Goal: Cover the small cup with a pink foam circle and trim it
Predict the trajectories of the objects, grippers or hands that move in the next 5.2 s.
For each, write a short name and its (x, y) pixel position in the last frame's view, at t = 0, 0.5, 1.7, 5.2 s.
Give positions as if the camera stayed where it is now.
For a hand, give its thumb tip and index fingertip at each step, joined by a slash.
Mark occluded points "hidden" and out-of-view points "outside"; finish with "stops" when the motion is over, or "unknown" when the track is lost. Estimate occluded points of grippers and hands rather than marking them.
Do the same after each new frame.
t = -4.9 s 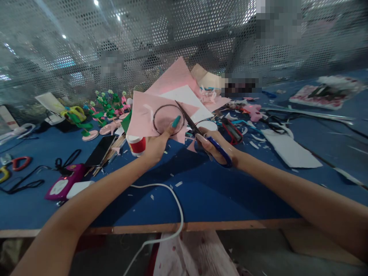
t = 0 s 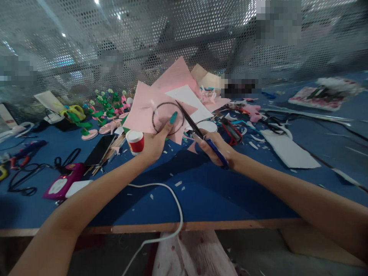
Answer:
right hand: (195, 141)/(200, 149) (196, 141)/(196, 150) (195, 141)/(195, 145) (198, 141)/(213, 151)

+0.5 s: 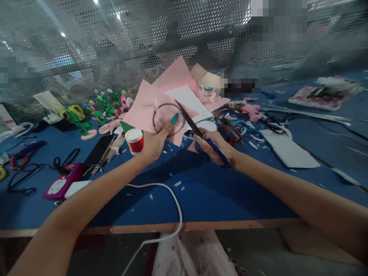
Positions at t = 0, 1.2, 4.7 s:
right hand: (196, 141)/(196, 150) (194, 141)/(194, 145) (197, 141)/(212, 151)

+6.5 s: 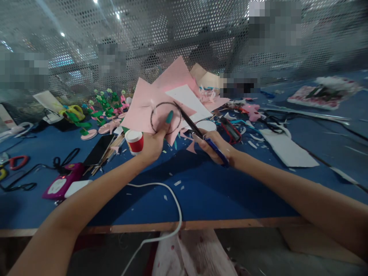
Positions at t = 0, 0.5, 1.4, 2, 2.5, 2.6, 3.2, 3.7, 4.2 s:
pink foam sheet with dark ring: hidden (154, 112) (154, 114) (153, 113) (155, 112) (155, 112) (154, 112) (154, 111) (153, 119)
right hand: (192, 140)/(204, 151) (192, 142)/(204, 150) (191, 141)/(194, 147) (193, 140)/(196, 152) (195, 138)/(202, 149) (195, 137)/(208, 149) (196, 138)/(202, 146) (194, 140)/(200, 151) (195, 141)/(192, 147)

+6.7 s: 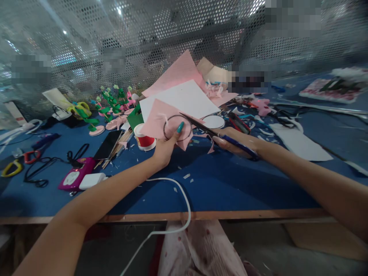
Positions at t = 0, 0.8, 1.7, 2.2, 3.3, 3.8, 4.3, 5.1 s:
pink foam sheet with dark ring: (167, 123) (167, 123) (167, 123) (170, 123) (169, 121) (170, 119) (173, 118) (174, 116)

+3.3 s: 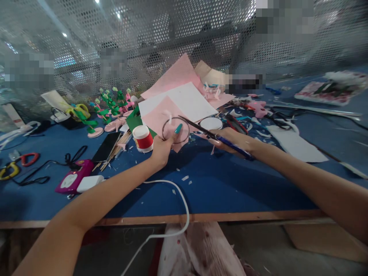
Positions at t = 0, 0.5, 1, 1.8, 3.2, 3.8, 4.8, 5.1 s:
pink foam sheet with dark ring: (167, 123) (168, 122) (171, 120) (172, 118) stops
right hand: (205, 140)/(210, 143) (208, 140)/(213, 144) (205, 141)/(211, 143) (203, 140)/(198, 139) (201, 140)/(206, 143) (207, 140)/(210, 142) (209, 138)/(215, 142) (209, 139)/(217, 142)

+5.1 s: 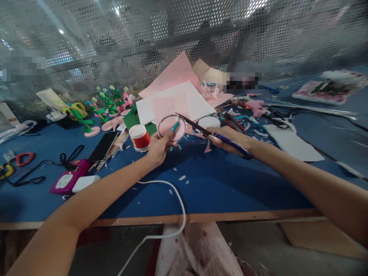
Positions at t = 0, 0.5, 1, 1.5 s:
right hand: (206, 138)/(214, 142) (203, 138)/(206, 142) (205, 140)/(210, 143) (205, 138)/(213, 142)

